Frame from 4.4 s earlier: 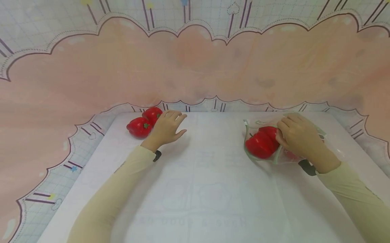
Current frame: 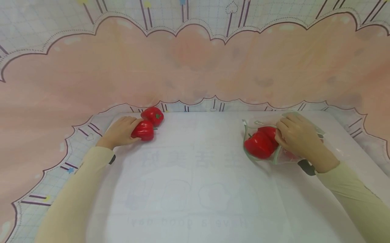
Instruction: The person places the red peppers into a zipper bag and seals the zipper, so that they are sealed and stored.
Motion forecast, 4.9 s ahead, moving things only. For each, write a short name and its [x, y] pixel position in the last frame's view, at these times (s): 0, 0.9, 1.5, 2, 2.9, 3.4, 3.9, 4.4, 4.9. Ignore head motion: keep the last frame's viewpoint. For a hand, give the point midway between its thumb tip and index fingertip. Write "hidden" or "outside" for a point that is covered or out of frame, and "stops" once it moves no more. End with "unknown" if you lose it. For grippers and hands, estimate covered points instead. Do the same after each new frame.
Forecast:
red bell pepper: [143, 131] [148, 130] [161, 129] [173, 130] [191, 131] [207, 133] [225, 141] [236, 146] [242, 149]
left hand: [137, 131] [142, 130] [154, 130] [166, 130] [185, 131] [200, 133] [218, 140] [230, 145] [235, 147]

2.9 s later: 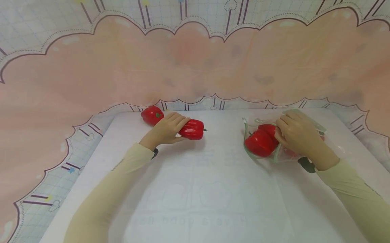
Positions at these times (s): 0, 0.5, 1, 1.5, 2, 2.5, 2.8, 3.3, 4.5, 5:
red bell pepper: [191, 130] [207, 132] [225, 139] [237, 145] [243, 147] [246, 149] [248, 147] [253, 145] [258, 144] [260, 144]
left hand: [185, 130] [200, 132] [218, 138] [230, 144] [236, 146] [240, 148] [242, 146] [247, 144] [249, 142] [248, 138]

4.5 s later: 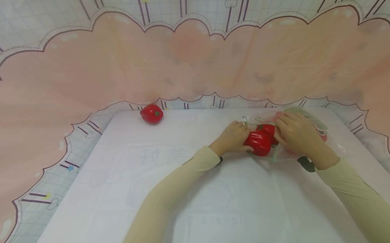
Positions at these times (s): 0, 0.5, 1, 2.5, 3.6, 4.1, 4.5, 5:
left hand: [248, 141] [247, 137] [246, 138] [235, 136] [180, 112] [161, 110] [151, 110] [148, 109]

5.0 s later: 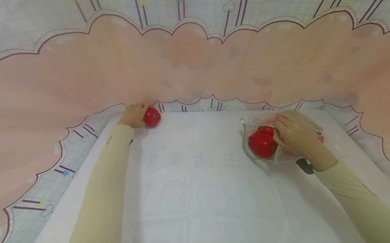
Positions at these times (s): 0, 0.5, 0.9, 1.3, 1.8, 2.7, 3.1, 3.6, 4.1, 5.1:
red bell pepper: [151, 117] [152, 117] [152, 119] [155, 120] [166, 120] [208, 137] [227, 146] [246, 149] [253, 151] [247, 142]
left hand: [146, 112] [145, 111] [146, 113] [150, 119] [160, 120] [201, 135] [221, 142] [240, 147] [247, 147] [243, 140]

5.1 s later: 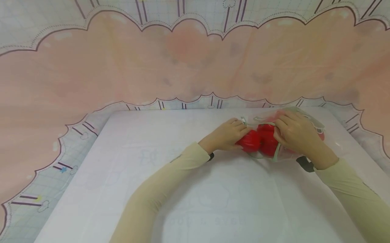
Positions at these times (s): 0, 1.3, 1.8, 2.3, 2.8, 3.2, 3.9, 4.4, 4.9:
red bell pepper: [249, 140] [260, 139] [263, 138] [257, 135] [257, 135] [257, 135] [257, 135] [255, 137] [253, 140]
clear zipper bag with green cartoon print: [288, 135] [289, 135] [289, 136] [288, 137] [286, 138] [286, 137] [285, 139] [281, 141] [276, 142]
left hand: [244, 139] [252, 133] [252, 131] [246, 132] [233, 129] [231, 123] [234, 126] [233, 123] [231, 125]
right hand: [274, 126] [275, 126] [274, 128] [271, 132] [261, 143] [254, 150] [255, 158] [257, 161] [264, 146]

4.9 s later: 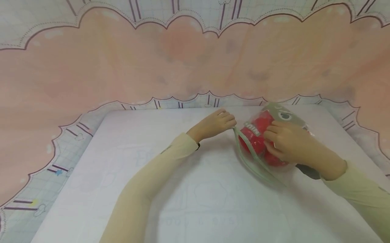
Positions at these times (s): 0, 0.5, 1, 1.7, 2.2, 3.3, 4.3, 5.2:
red bell pepper: [251, 138] hidden hidden hidden [250, 137] [255, 130] [246, 128] [240, 117]
clear zipper bag with green cartoon print: [274, 140] [276, 142] [276, 142] [276, 143] [276, 142] [278, 138] [271, 132] [265, 127]
left hand: [228, 124] [231, 128] [230, 126] [233, 127] [227, 125] [239, 131] [222, 122] [219, 102]
right hand: [261, 144] [241, 139] [238, 141] [241, 139] [246, 148] [251, 141] [262, 159] [238, 147]

